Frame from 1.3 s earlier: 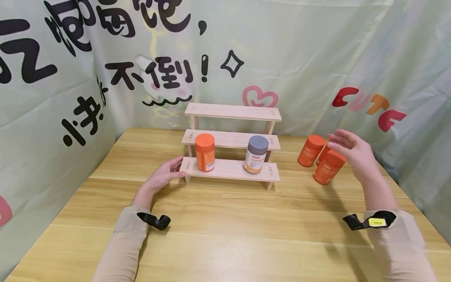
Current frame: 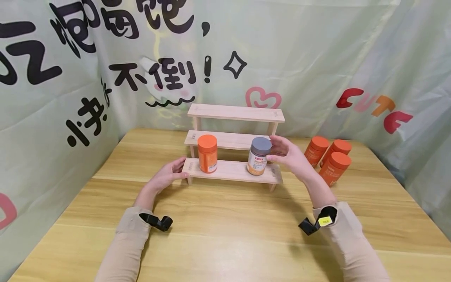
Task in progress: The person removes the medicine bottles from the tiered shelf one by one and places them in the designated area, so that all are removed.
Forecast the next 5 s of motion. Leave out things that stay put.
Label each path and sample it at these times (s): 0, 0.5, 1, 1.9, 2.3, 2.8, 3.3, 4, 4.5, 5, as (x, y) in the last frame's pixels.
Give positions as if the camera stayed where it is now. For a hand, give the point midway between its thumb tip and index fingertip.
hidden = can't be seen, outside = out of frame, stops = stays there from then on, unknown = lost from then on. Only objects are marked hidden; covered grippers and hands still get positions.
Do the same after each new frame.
white-labeled medicine bottle with gray lid: (259, 156) (259, 156) (259, 157) (287, 161) (305, 165) (321, 173) (326, 180) stops
right hand: (272, 146) (264, 149) (264, 149) (294, 152) (313, 158) (330, 168) (336, 173) (337, 176) (338, 175) (345, 171)

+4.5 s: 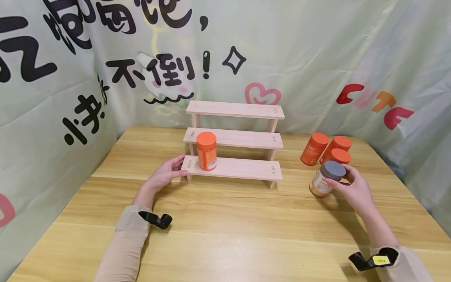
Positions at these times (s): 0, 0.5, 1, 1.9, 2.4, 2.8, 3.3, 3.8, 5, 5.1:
large orange medicine bottle: (206, 151) (206, 151) (206, 151) (206, 151) (206, 151) (206, 151) (206, 151) (207, 150) (221, 151) (225, 149)
right hand: (338, 172) (345, 168) (347, 154) (292, 131) (255, 134) (235, 136) (218, 140) (211, 142) (223, 141) (228, 139)

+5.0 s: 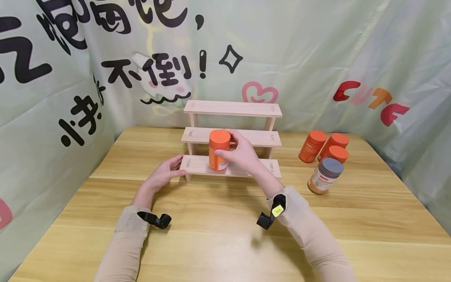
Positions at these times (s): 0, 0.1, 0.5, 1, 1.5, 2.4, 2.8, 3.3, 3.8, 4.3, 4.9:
large orange medicine bottle: (219, 150) (223, 149) (244, 143) (268, 140) (301, 135) (357, 142) (374, 156) (364, 170) (358, 180) (355, 179) (355, 178)
right hand: (221, 140) (226, 139) (249, 133) (274, 128) (309, 123) (370, 130) (387, 145) (376, 161) (369, 170) (366, 172) (365, 171)

